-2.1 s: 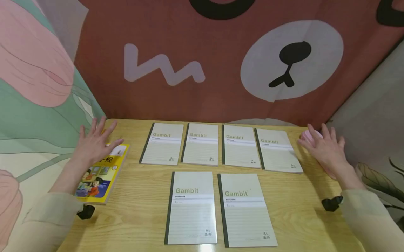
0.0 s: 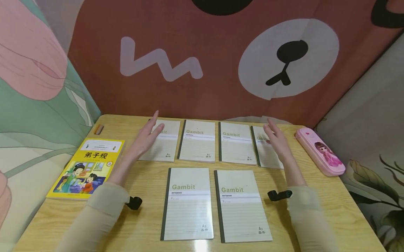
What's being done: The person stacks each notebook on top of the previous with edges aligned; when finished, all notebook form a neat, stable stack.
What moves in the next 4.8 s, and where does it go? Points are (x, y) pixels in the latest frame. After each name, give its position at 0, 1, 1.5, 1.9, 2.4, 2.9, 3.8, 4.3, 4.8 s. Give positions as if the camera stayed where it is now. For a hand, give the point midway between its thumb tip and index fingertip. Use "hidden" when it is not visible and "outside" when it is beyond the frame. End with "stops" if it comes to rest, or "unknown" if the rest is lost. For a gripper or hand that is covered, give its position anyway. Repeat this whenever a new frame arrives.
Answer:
white Gambit notebook: (237, 143) (237, 143) (237, 143) (233, 141) (230, 136) (209, 135) (199, 139) stops
left hand: (162, 116) (219, 125) (216, 129) (221, 137) (217, 136) (197, 133) (184, 138) stops

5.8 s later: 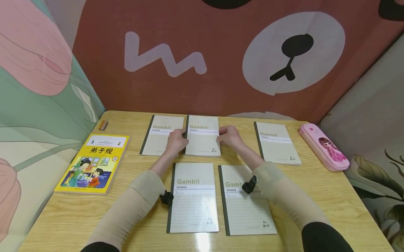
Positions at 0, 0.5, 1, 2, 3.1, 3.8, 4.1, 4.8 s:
white Gambit notebook: (246, 200) (246, 200) (246, 200) (246, 200) (227, 151) (206, 128) (205, 127) (203, 132)
left hand: (188, 134) (189, 131) (204, 136) (224, 164) (207, 138) (187, 119) (186, 120) (184, 123)
right hand: (219, 136) (226, 132) (252, 138) (263, 168) (246, 138) (227, 122) (225, 122) (224, 125)

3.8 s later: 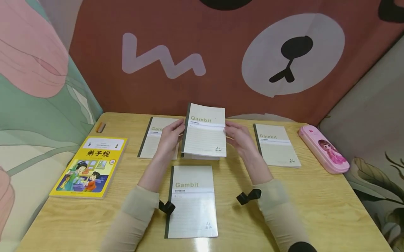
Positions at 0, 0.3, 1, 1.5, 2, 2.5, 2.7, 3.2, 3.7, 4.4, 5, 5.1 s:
right hand: (226, 124) (225, 124) (223, 127) (221, 129) (220, 129) (220, 129) (220, 130) (220, 130) (220, 130) (223, 130) (225, 148) (224, 154)

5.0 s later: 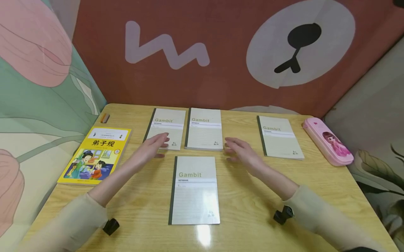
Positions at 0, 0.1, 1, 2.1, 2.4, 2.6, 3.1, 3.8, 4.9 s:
white Gambit notebook: (194, 189) (194, 189) (195, 184) (202, 124) (204, 119) (203, 120) (203, 122) (205, 126) (204, 126)
left hand: (169, 135) (169, 140) (175, 165) (183, 113) (184, 111) (184, 111) (185, 114) (188, 119) (189, 119)
right hand: (229, 140) (227, 146) (215, 171) (227, 119) (228, 114) (227, 114) (227, 116) (227, 118) (225, 119)

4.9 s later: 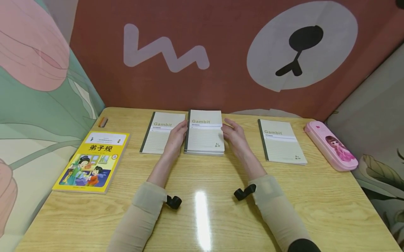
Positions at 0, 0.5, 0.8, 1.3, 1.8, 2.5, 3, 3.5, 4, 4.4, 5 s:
white Gambit notebook: (282, 141) (282, 141) (282, 141) (282, 141) (282, 141) (282, 141) (282, 141) (282, 142) (276, 135) (238, 123) (208, 126)
left hand: (188, 123) (188, 123) (189, 124) (189, 124) (188, 121) (251, 121) (262, 127) (264, 132) (257, 129) (218, 117) (191, 119)
right hand: (225, 123) (225, 124) (224, 125) (224, 125) (231, 124) (288, 123) (301, 133) (297, 138) (287, 132) (257, 119) (228, 122)

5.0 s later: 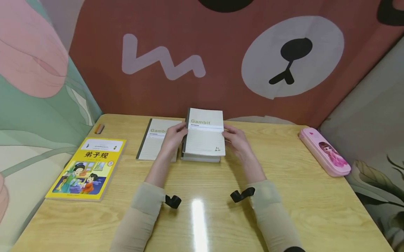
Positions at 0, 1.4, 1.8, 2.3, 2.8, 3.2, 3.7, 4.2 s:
right hand: (224, 128) (221, 133) (221, 133) stops

